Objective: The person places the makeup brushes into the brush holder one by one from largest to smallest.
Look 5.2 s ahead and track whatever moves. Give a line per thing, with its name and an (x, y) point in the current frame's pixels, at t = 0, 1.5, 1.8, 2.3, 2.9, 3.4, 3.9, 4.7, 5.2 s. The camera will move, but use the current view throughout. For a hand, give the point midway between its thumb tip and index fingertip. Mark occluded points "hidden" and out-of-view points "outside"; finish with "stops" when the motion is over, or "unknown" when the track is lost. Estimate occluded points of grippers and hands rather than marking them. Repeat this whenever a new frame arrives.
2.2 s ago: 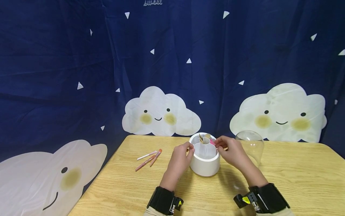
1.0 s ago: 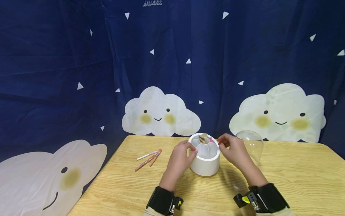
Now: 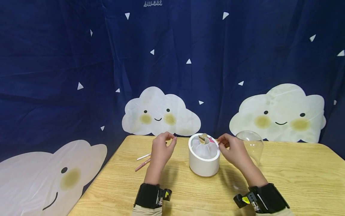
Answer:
pink makeup brush with wide orange bristles: hidden (157, 156) (157, 156) (161, 143) (184, 130) (208, 138) (210, 138) (219, 135) (217, 138)
left hand: (177, 139) (153, 164) (153, 162) (160, 150) (185, 139) (206, 148) (204, 146) (193, 147) (195, 148)
right hand: (221, 143) (219, 145) (219, 146) (220, 146) (219, 140) (212, 136) (212, 138) (220, 133) (218, 136)

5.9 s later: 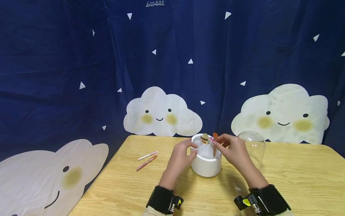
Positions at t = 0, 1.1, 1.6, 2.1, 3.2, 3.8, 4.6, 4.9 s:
pink makeup brush with wide orange bristles: (215, 145) (214, 147) (215, 148) (215, 148) (215, 149) (215, 151) stops

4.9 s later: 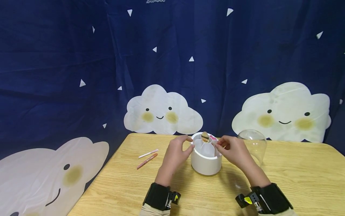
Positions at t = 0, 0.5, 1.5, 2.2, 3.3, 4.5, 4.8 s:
pink makeup brush with tapered orange bristles: (147, 161) (147, 161) (148, 160) (148, 160) (169, 136) (209, 139) (210, 139)
left hand: (194, 143) (170, 142) (147, 161) (144, 163) (171, 140) (208, 144) (209, 145)
right hand: (218, 146) (218, 146) (217, 146) (217, 147) (217, 146) (212, 137) (212, 138)

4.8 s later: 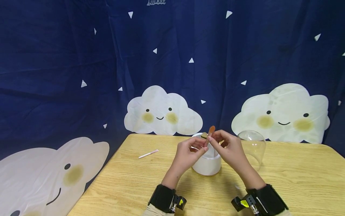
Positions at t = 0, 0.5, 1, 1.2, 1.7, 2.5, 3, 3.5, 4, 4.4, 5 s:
pink makeup brush with tapered orange bristles: (208, 138) (211, 139) (221, 135) (222, 135) (217, 141) (216, 146) (216, 147) (215, 147) stops
left hand: (208, 145) (202, 141) (194, 143) (195, 143) stops
right hand: (211, 138) (214, 137) (223, 133) (224, 133) (220, 139) (218, 145) stops

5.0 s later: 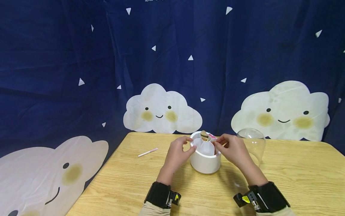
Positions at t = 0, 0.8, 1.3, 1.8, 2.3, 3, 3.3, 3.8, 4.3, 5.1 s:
pink makeup brush with tapered orange bristles: (216, 148) (217, 149) (216, 149) (217, 148) (216, 147) (215, 146) (215, 146) (214, 141) stops
right hand: (218, 144) (217, 152) (217, 152) (218, 146) (219, 143) stops

